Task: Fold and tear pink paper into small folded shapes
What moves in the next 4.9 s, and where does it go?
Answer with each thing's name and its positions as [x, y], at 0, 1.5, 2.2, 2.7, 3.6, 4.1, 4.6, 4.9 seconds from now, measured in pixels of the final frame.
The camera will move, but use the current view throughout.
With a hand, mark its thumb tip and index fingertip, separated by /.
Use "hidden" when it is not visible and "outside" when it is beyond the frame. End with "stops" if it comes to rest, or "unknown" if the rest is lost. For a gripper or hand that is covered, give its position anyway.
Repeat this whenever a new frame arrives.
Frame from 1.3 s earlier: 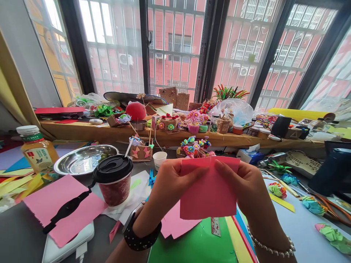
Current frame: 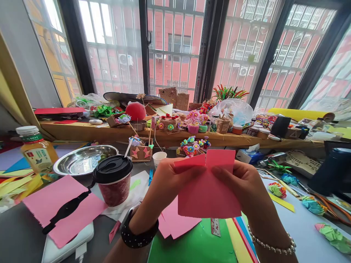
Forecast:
pink paper sheet: [208, 186] [209, 177] [209, 179] [211, 182] [209, 179] [210, 177] [212, 173] [212, 177]
left hand: [205, 168]/[206, 173] [207, 170]/[206, 171] [207, 170]/[206, 173] [209, 173]/[209, 177] [211, 170]/[209, 175] [211, 172]/[208, 177] [213, 174]/[212, 176] [212, 173]/[213, 174]
right hand: [214, 168]/[212, 172] [216, 166]/[211, 168] [214, 167]/[212, 170] [217, 165]/[214, 172] [219, 166]/[214, 177] [217, 167]/[215, 175] [218, 165]/[213, 168] [216, 176]/[216, 180]

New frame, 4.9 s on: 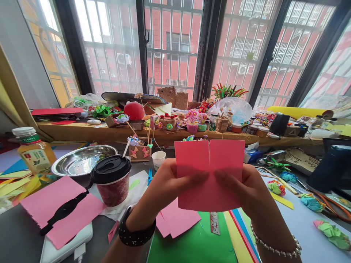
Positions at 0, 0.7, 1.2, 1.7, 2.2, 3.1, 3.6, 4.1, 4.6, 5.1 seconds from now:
pink paper sheet: [210, 176] [209, 179] [209, 181] [206, 175] [207, 179] [209, 184] [208, 176] [208, 174] [210, 167] [203, 145]
left hand: [209, 172]/[210, 173] [210, 178]/[211, 176] [206, 173]/[205, 183] [203, 172]/[204, 179] [203, 178]/[204, 180] [208, 180]/[207, 182] [204, 181]/[207, 180] [205, 175]/[208, 177] [206, 170]/[207, 178] [191, 154]/[195, 163]
right hand: [214, 175]/[214, 179] [213, 172]/[213, 179] [214, 169]/[212, 183] [209, 166]/[209, 178] [210, 170]/[210, 186] [214, 170]/[213, 188] [209, 174]/[207, 181] [213, 172]/[211, 184] [214, 168]/[209, 169] [218, 159]/[216, 158]

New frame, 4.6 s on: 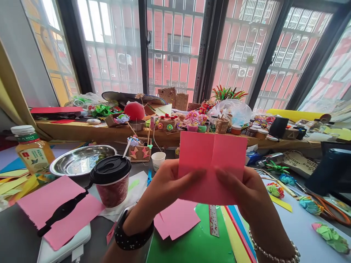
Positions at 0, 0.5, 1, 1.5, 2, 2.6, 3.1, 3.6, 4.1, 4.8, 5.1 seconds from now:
pink paper sheet: [212, 168] [205, 146] [200, 174] [194, 180] [204, 187] [205, 186] [206, 188] [203, 208] [205, 208] [207, 210] [207, 204]
left hand: [208, 171]/[209, 179] [192, 155]/[196, 164] [195, 166]/[197, 167] [188, 165]/[190, 149] [198, 170]/[198, 170] [196, 173]/[202, 170] [198, 172]/[203, 174] [200, 177]/[204, 182] [199, 179]/[202, 184] [203, 181]/[202, 188] [203, 175]/[201, 168]
right hand: [216, 169]/[210, 170] [219, 161]/[217, 160] [208, 168]/[206, 167] [207, 174]/[204, 177] [206, 173]/[202, 173] [207, 173]/[203, 174] [207, 173]/[203, 174] [208, 179]/[202, 183] [208, 179]/[204, 181] [207, 176]/[205, 184] [211, 171]/[211, 176]

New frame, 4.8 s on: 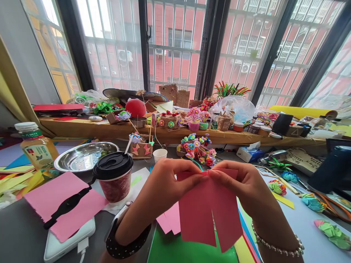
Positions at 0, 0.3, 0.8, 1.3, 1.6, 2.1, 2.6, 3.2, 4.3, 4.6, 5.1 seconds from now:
pink paper sheet: [210, 207] [210, 200] [213, 190] [214, 194] [214, 194] [213, 191] [216, 194] [217, 197] [217, 190] stops
left hand: [206, 177]/[205, 184] [207, 172]/[204, 164] [211, 173]/[212, 171] [214, 167]/[211, 170] [213, 167]/[209, 174] [214, 171]/[212, 172] [216, 170]/[212, 176] [217, 170]/[216, 176] [216, 169]/[214, 171] [217, 171]/[214, 172] [216, 168]/[212, 171]
right hand: [210, 172]/[208, 180] [214, 167]/[214, 173] [218, 164]/[218, 172] [221, 163]/[218, 167] [219, 161]/[216, 167] [219, 165]/[217, 170] [220, 163]/[220, 173] [221, 162]/[221, 172] [220, 170]/[219, 175] [220, 172]/[218, 176] [218, 174]/[221, 178]

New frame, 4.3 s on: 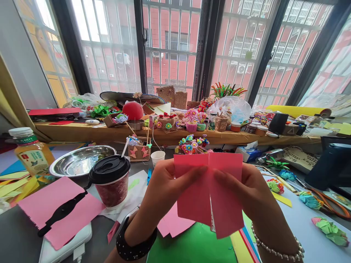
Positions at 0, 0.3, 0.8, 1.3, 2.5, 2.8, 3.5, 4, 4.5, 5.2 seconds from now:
pink paper sheet: [210, 191] [210, 190] [211, 189] [210, 186] [213, 186] [213, 187] [213, 188] [216, 186] [216, 186] [211, 187]
left hand: [209, 170]/[207, 172] [209, 173]/[208, 174] [209, 169]/[206, 173] [209, 169]/[210, 170] [213, 177]/[212, 180] [211, 180]/[209, 184] [211, 180]/[209, 189] [211, 178]/[205, 191] [211, 176]/[211, 185] [212, 181]/[211, 177]
right hand: [213, 172]/[212, 176] [213, 173]/[212, 177] [211, 175]/[215, 179] [212, 172]/[210, 173] [214, 172]/[213, 178] [212, 175]/[216, 180] [217, 173]/[219, 184] [218, 167]/[221, 185] [220, 167]/[221, 187] [212, 176]/[212, 187]

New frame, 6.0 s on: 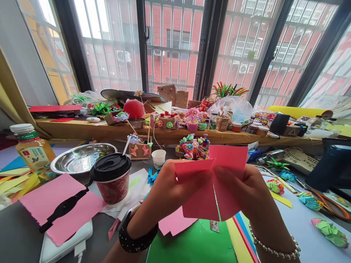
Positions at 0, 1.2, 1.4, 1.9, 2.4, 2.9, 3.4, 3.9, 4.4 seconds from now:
pink paper sheet: [214, 183] [234, 165] [225, 162] [219, 159] [220, 156] [206, 164] [201, 162] [190, 147] [186, 146]
small pink paper piece: hidden [182, 173] [181, 190] [178, 192] [181, 196] stops
left hand: [208, 174]/[206, 186] [195, 165]/[190, 175] [194, 185]/[182, 194] [184, 189]/[183, 186] [199, 163]/[201, 168] [192, 165]/[192, 171] [190, 156]/[194, 159] [197, 152]/[203, 161] [188, 145]/[195, 149]
right hand: [213, 169]/[215, 179] [224, 152]/[224, 164] [221, 152]/[217, 157] [214, 155]/[211, 155] [219, 148]/[212, 149] [221, 152]/[219, 149] [215, 160]/[212, 151] [216, 162]/[204, 152] [209, 167]/[195, 156]

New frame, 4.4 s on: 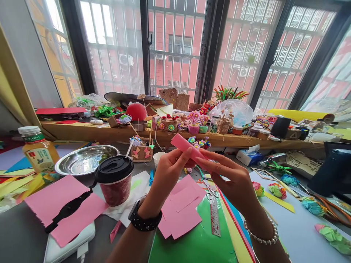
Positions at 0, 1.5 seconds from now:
pink paper sheet: [189, 150] [214, 185]
left hand: [191, 149]/[198, 153] [214, 179]/[211, 186]
right hand: [211, 170]/[198, 160] [215, 162]/[212, 164]

